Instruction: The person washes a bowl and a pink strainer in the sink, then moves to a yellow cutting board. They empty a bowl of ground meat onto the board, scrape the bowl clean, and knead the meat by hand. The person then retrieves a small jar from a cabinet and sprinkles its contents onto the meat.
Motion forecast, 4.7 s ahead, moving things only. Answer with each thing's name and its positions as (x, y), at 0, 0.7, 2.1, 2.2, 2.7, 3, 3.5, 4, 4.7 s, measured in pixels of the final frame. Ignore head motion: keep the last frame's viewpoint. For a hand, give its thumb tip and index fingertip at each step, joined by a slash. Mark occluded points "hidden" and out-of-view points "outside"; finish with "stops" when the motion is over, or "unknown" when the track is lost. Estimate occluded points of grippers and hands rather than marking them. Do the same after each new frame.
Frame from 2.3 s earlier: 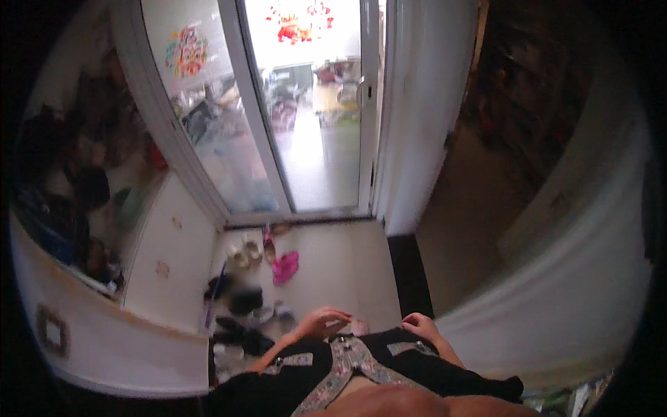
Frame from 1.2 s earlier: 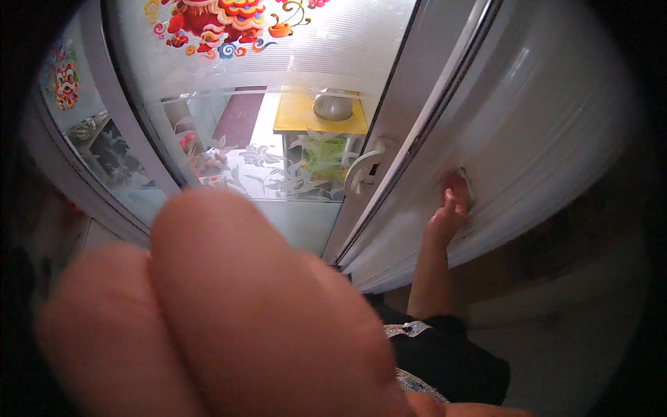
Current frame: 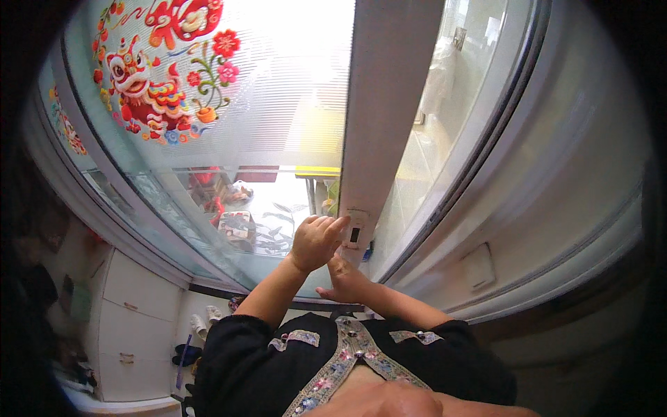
sliding glass door: (245, 151) (155, 178) (171, 136) stops
left hand: (340, 235)/(347, 216) (232, 229)/(233, 211) (271, 229)/(270, 230) (256, 229)/(257, 231) (230, 212)/(229, 216) (231, 178)/(229, 181) (243, 122)/(243, 125) (203, 97)/(197, 101) (185, 119)/(186, 118)
right hand: (319, 289)/(321, 250) (354, 286)/(350, 274) (303, 175)/(304, 180) (298, 180)/(298, 183) (300, 186)/(305, 189) (296, 182)/(302, 185) (298, 152)/(302, 155) (286, 124)/(288, 127) (208, 99)/(206, 102)

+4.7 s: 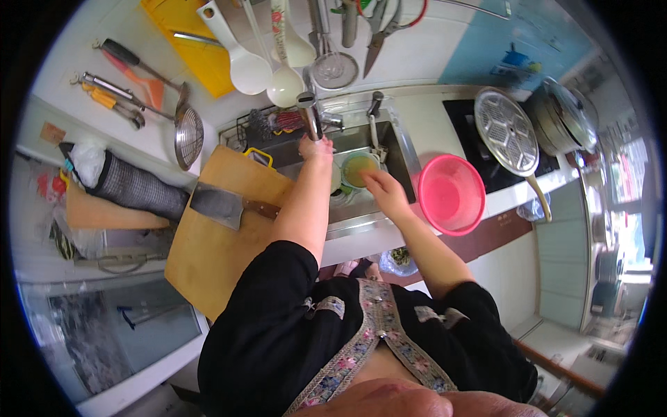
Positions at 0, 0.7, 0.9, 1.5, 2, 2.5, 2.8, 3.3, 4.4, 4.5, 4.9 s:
pink plastic strainer: (451, 194) (451, 194) (451, 194) (451, 194) (451, 194) (451, 194) (451, 194) (429, 197) (197, 230) (198, 232) (200, 236)
left hand: (304, 131)/(310, 130) (311, 149)/(319, 150) (316, 152)/(319, 149) (302, 155)/(323, 146) (310, 151)/(314, 158) (310, 162)/(315, 166) (330, 181)/(327, 185) (389, 179)/(383, 177) (184, 269)/(185, 265) (185, 269)/(188, 265) (198, 288)/(188, 284)
right hand: (364, 182)/(359, 175) (313, 141)/(311, 158) (318, 135)/(321, 149) (305, 151)/(303, 143) (310, 168)/(303, 166) (329, 182)/(328, 179) (384, 186)/(370, 176) (442, 164)/(437, 160) (368, 167)/(367, 159) (395, 154)/(391, 153) (460, 157)/(445, 149)

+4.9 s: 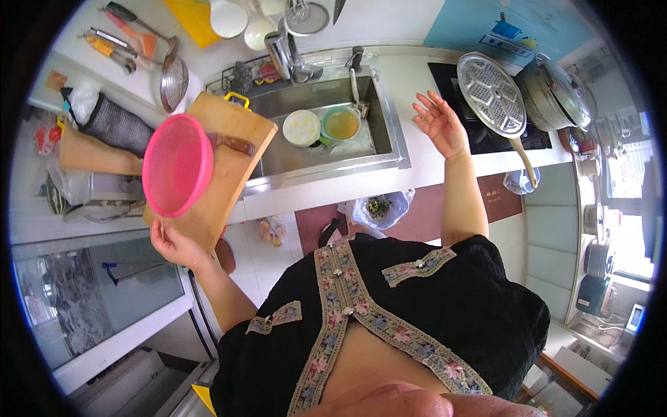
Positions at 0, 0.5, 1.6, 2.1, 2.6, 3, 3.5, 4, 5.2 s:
left hand: (169, 221)/(161, 217) (284, 233)/(284, 225) (264, 379)/(239, 383) outside outside outside outside outside outside
right hand: (437, 104)/(422, 96) (421, 123)/(422, 118) (244, 282)/(226, 284) (193, 349)/(188, 345) outside outside outside outside outside

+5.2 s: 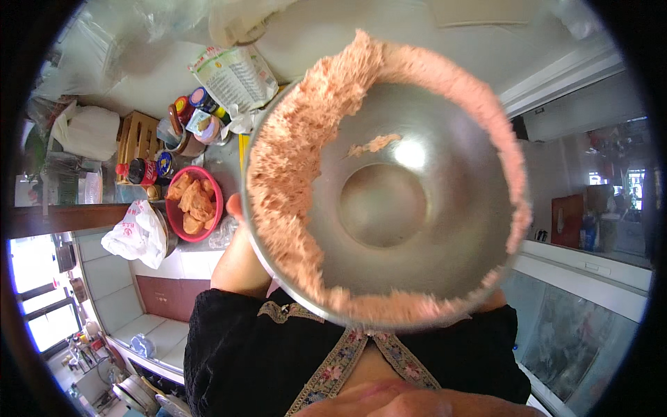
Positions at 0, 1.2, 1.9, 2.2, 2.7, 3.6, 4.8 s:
stainless steel mixing bowl: (384, 188) (338, 147) (349, 124) (293, 115) (235, 164) (259, 165) (272, 168)
white slotted dough scraper: (354, 156) (354, 156) (354, 156) (354, 156) (343, 162) (345, 161) (342, 117)
left hand: (246, 198)/(316, 150) (256, 115)/(294, 95) (296, 183)/(314, 143) (255, 183)/(264, 147) (227, 214)/(206, 181) (249, 208)/(219, 182) (257, 196)/(230, 170)
right hand: (384, 246)/(390, 250) (440, 154)/(394, 136) (421, 149)/(394, 128) (390, 127)/(370, 110) (358, 165)/(357, 155) (368, 172)/(351, 150) (361, 120)/(356, 116)

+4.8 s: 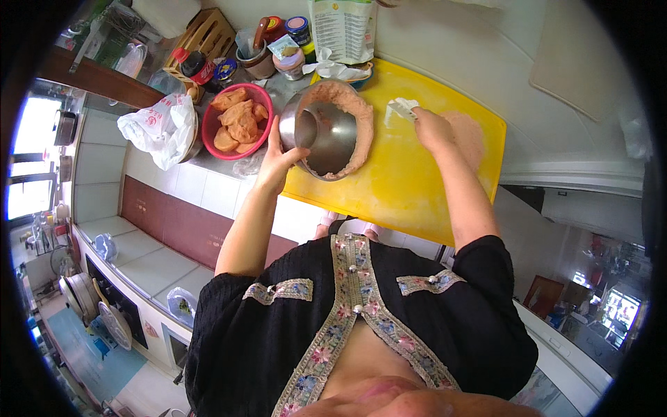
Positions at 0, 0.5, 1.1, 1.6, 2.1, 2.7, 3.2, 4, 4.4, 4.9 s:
stainless steel mixing bowl: (326, 129) (337, 124) (361, 122) (372, 123) (354, 122) (358, 117) stops
white slotted dough scraper: (406, 108) (365, 97) (381, 88) (407, 102) (408, 106) (429, 103) (436, 160) (409, 70) (398, 70) (406, 80)
small heap of white flour: (395, 107) hidden hidden hidden (409, 110) (428, 156) stops
left hand: (303, 151)/(279, 117) (315, 108)/(316, 83) (347, 101)/(355, 80) (356, 98)/(364, 80) (318, 123)/(310, 101) (328, 120)/(316, 95) (333, 121)/(322, 96) (333, 124)/(323, 99) (333, 122)/(323, 100) (320, 119)/(322, 103)
right hand: (420, 118)/(416, 113) (395, 108)/(382, 98) (399, 91)/(403, 94) (428, 115)/(430, 112) (421, 101)/(418, 100) (448, 112)/(445, 105) (441, 162)/(443, 161) (426, 76)/(427, 73) (398, 78)/(399, 68) (336, 99)/(326, 98)

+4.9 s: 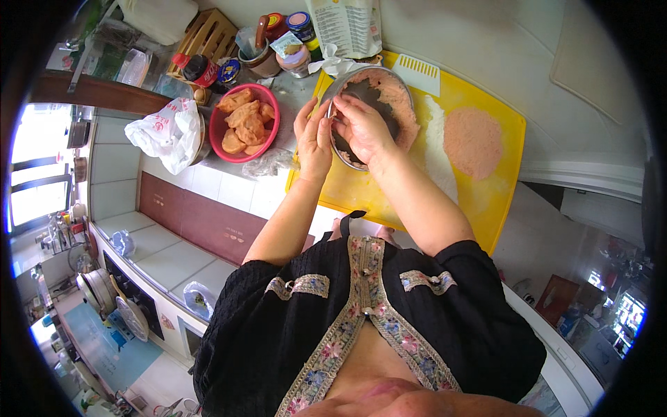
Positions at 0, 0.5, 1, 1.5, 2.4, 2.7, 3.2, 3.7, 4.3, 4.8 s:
stainless steel mixing bowl: (370, 116) (374, 112) (371, 118) (372, 117) (370, 117) (374, 115) (371, 114) (370, 117) (379, 123) (380, 125)
left hand: (326, 119)/(328, 103) (329, 121)/(333, 106) (337, 118)/(333, 97) (332, 114)/(329, 94) (315, 112)/(328, 97) (323, 119)/(333, 97) (323, 119)/(330, 97) (320, 119)/(328, 97) (349, 115)/(341, 94) (351, 113)/(345, 93)
right hand: (341, 99)/(332, 98) (327, 94)/(319, 98) (435, 112)/(429, 100) (482, 139)/(497, 120) (397, 133)/(385, 119) (330, 125)/(321, 109) (335, 135)/(333, 123) (343, 151)/(344, 145) (351, 167)/(352, 163) (383, 171)/(379, 167)

